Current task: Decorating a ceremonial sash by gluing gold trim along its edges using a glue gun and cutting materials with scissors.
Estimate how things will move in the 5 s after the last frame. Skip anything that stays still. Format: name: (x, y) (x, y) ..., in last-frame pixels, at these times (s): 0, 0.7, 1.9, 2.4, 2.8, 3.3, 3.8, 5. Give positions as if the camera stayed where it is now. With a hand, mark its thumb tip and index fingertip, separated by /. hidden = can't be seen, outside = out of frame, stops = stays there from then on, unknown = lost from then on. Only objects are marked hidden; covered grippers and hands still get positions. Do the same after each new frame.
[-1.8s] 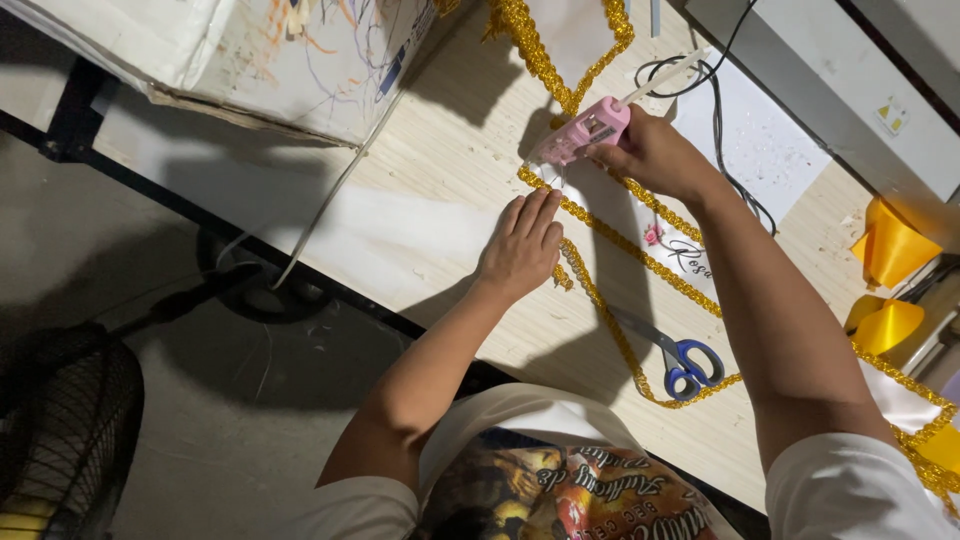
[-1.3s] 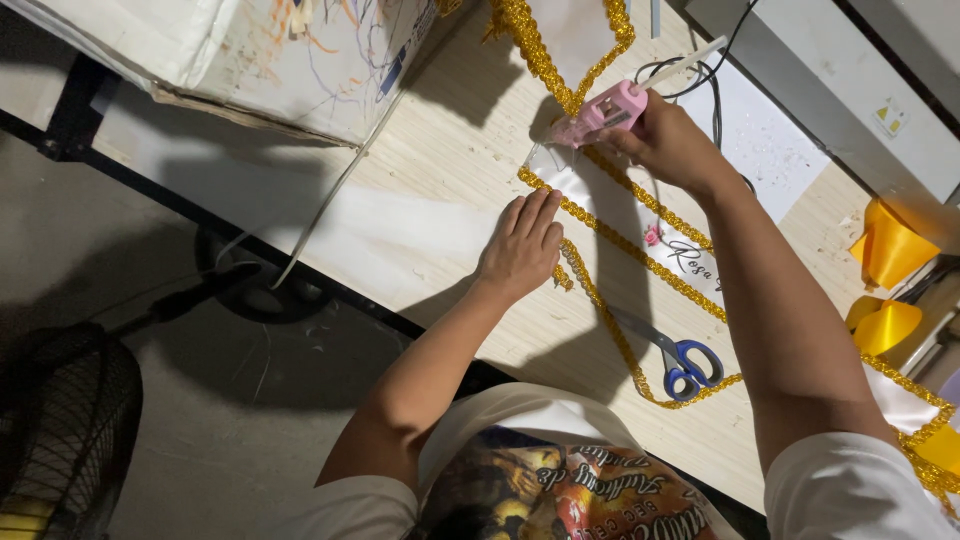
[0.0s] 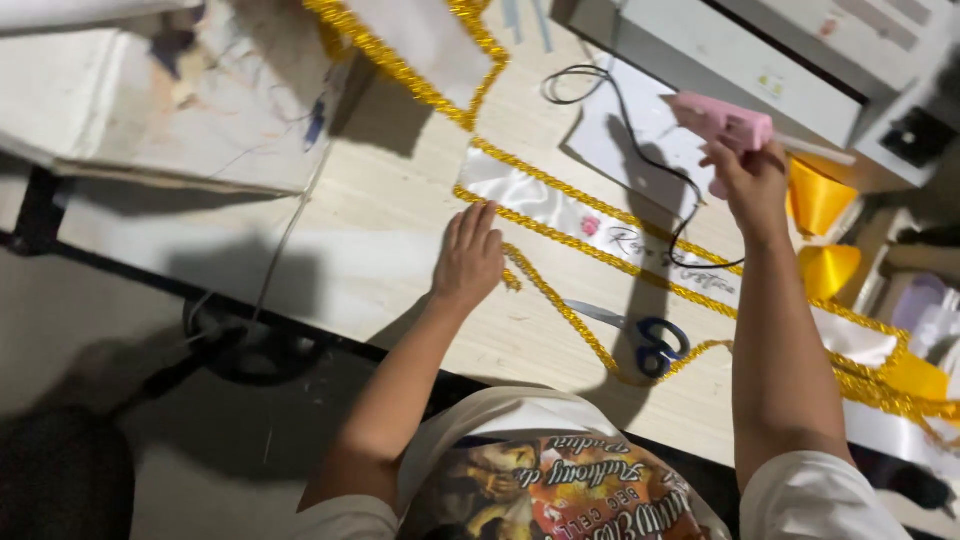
pink hot glue gun: (726, 129) (758, 155) stops
long gold sequin trim: (600, 354) (607, 354) (604, 331) (608, 326) (620, 314) (617, 302) (619, 290) (561, 173)
left hand: (496, 243)/(491, 236) (512, 250)/(511, 231) (479, 224)/(478, 220) (480, 229)/(477, 225) (428, 218)/(432, 209) (388, 192)/(384, 191) (455, 177)/(457, 162) (462, 178)/(454, 188)
right hand: (710, 147)/(718, 134) (772, 247)/(789, 239) (490, 226)/(484, 223) (492, 221)/(496, 228) (516, 223)/(515, 224) (507, 191)/(492, 196) (479, 173)/(468, 172) (501, 126)/(508, 125)

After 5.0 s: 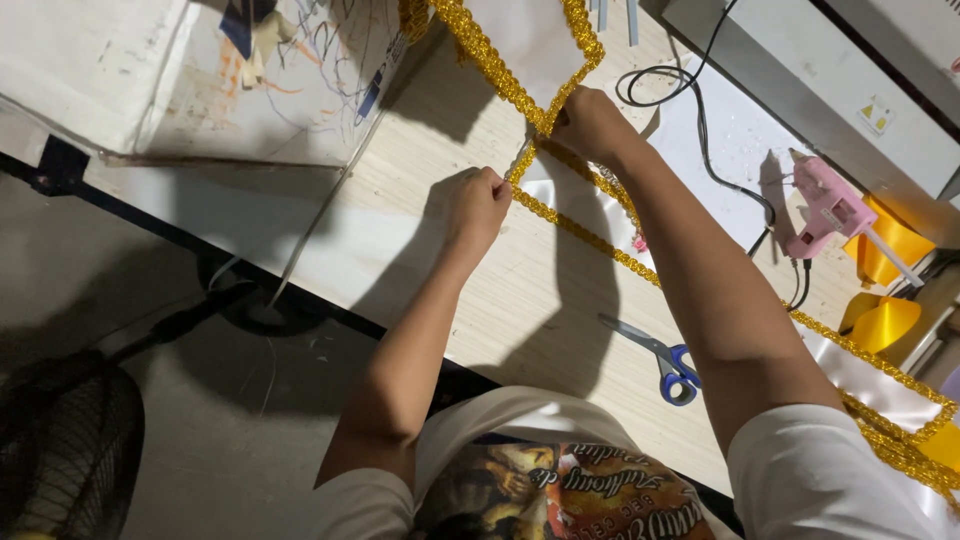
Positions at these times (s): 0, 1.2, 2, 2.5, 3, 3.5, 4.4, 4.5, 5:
long gold sequin trim: (607, 187) (606, 186) (648, 214) (649, 215) (649, 214) (658, 214) (666, 221) stops
left hand: (509, 183)/(499, 191) (505, 202)/(514, 184) (509, 198)/(512, 185) (491, 192)/(492, 180) (514, 206)/(514, 195) stops
right hand: (559, 134)/(566, 134) (553, 132)/(557, 126) (548, 147)/(554, 137) (554, 166)/(540, 139) (549, 160)/(541, 140) (565, 157)/(550, 138) (553, 161)/(550, 144) stops

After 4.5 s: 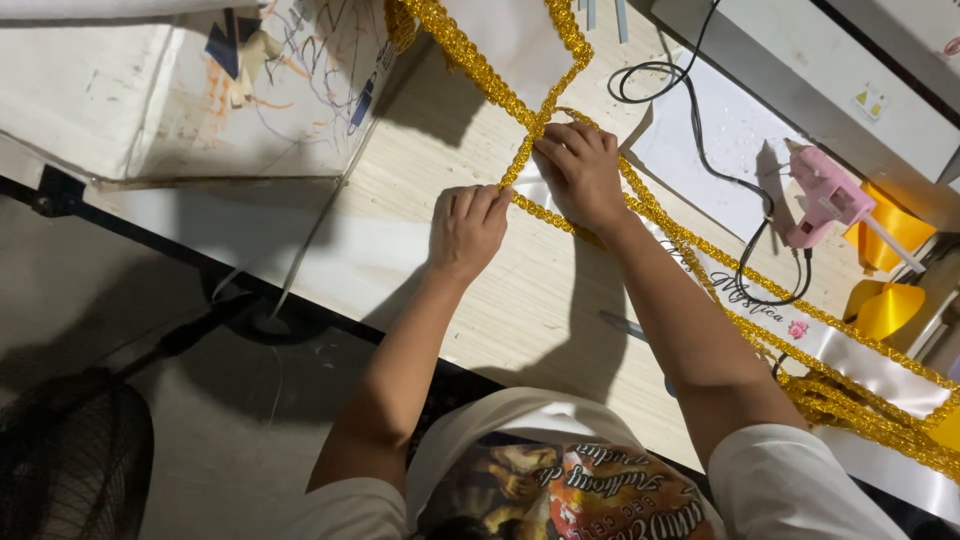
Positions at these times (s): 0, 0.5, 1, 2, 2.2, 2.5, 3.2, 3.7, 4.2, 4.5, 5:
right hand: (540, 158)/(537, 143) (536, 161)/(531, 143) (533, 161)/(530, 142) (537, 161)/(532, 141) (554, 139)/(546, 114) (524, 194)/(514, 165) (532, 192)/(519, 158) (550, 154)/(541, 139) (539, 162)/(541, 145) (568, 122)/(562, 114) (521, 202)/(514, 177)

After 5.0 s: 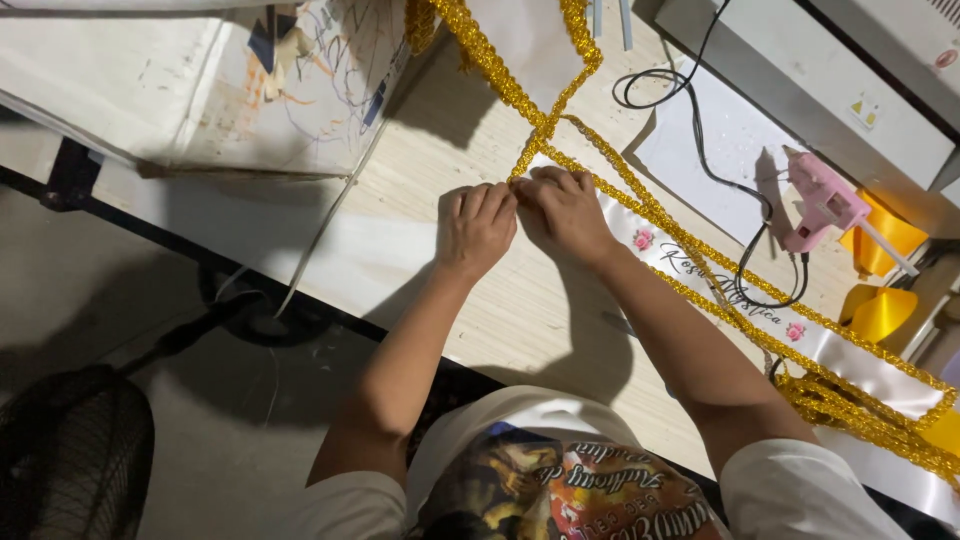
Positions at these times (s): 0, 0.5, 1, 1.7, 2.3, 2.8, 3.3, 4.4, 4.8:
white Rosa Mystica sash: (718, 287) (718, 287) (718, 287) (718, 287) (718, 287) (726, 311) (733, 311) (720, 318) (705, 307)
long gold sequin trim: (657, 214) (658, 216) (655, 220) (653, 218) (653, 223) (677, 261) (686, 267) (741, 357) (751, 365)
left hand: (511, 209)/(509, 197) (511, 209)/(510, 196) (512, 207)/(512, 194) (511, 206)/(512, 194) (482, 196)/(476, 180) (544, 177)/(536, 156) (555, 192)/(549, 189) (532, 167)/(525, 168) (491, 175)/(487, 163)
right hand: (524, 208)/(518, 183) (524, 206)/(521, 176) (540, 202)/(526, 154) (551, 186)/(536, 143) (540, 161)/(548, 152) (573, 166)/(576, 168) (586, 174)/(588, 174) (577, 194)/(578, 183) (593, 203)/(596, 207)

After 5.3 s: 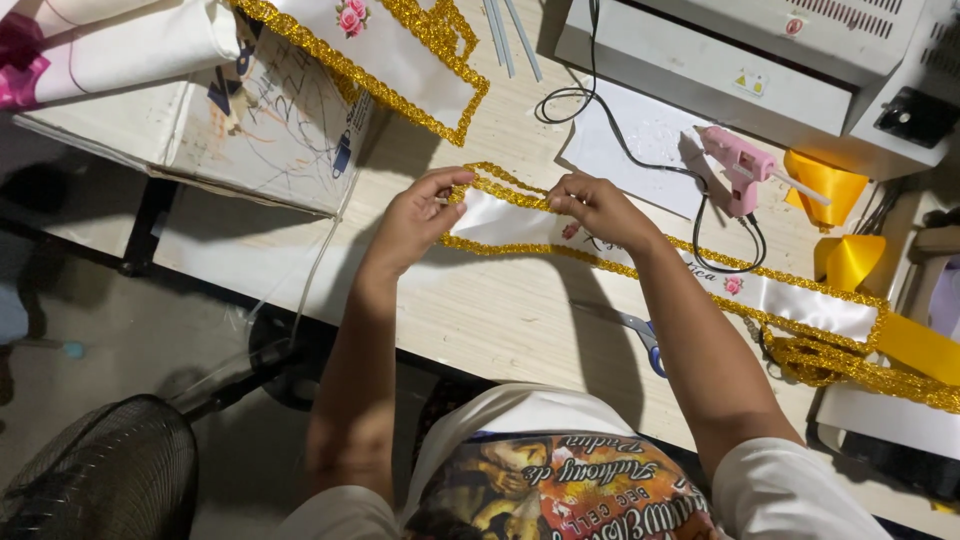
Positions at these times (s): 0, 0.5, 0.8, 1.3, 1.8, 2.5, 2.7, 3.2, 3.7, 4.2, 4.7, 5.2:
white Rosa Mystica sash: (660, 260) (661, 262) (658, 264) (640, 266) (683, 262) (728, 248) (703, 243) (681, 226) (685, 235) (681, 236) (681, 236) (659, 231)
long gold sequin trim: (547, 197) (542, 192) (543, 208) (601, 216) (725, 247) (773, 227) (735, 210) (663, 161) (646, 145) (643, 143) (644, 145) (673, 171)
blue-handled scissors: (639, 328) (639, 328) (639, 328) (639, 328) (639, 328) (652, 325) (659, 288) (609, 220) (587, 203) (591, 203) (590, 202) (638, 231)
left hand: (463, 207)/(471, 175) (456, 197)/(463, 168) (445, 194)/(453, 165) (452, 200)/(459, 166) (554, 176)/(573, 142) (559, 141)/(580, 101) (542, 155)/(560, 107) (531, 174)/(544, 110) (540, 175)/(552, 128) (547, 175)/(559, 133) (549, 178)/(564, 138) (524, 165)/(522, 110)
right hand: (551, 201)/(547, 206) (539, 211)/(543, 216) (547, 198)/(540, 208) (588, 201)/(593, 201) (705, 324)/(701, 309) (686, 357)/(683, 323) (679, 332)/(671, 296) (635, 271)/(615, 235) (627, 260)/(587, 218) (639, 252)/(584, 214) (635, 253)/(581, 214) (659, 270)/(653, 223)

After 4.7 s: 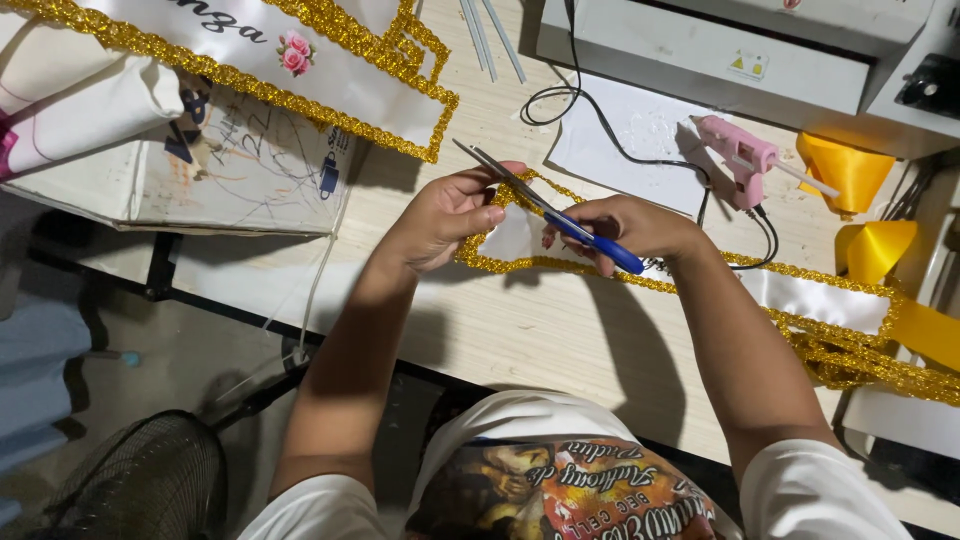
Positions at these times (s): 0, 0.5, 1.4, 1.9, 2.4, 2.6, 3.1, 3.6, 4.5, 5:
white Rosa Mystica sash: (651, 266) (632, 256) (672, 283) (649, 294) (658, 304) (657, 304) (653, 292) (594, 253) (610, 221) (642, 245)
long gold sequin trim: (573, 197) (605, 222) stops
blue-handled scissors: (567, 224) (628, 245) (592, 308) stops
left hand: (502, 216)/(522, 170) (490, 195)/(485, 137) (547, 236)/(559, 229) (553, 268)/(547, 237) (548, 243)/(555, 225) (547, 233)/(550, 221) (506, 173)/(512, 163) (330, 44)/(331, 56) (217, 65)/(219, 37) (322, 57)/(317, 52)
right hand: (600, 284)/(553, 239) (644, 289)/(638, 240) (609, 280)/(638, 257) (609, 248)/(614, 246) (632, 207)/(626, 209) (632, 191)/(627, 194) (565, 201)/(558, 194) (582, 246)/(578, 240) (786, 315)/(787, 316) (882, 342)/(870, 341)

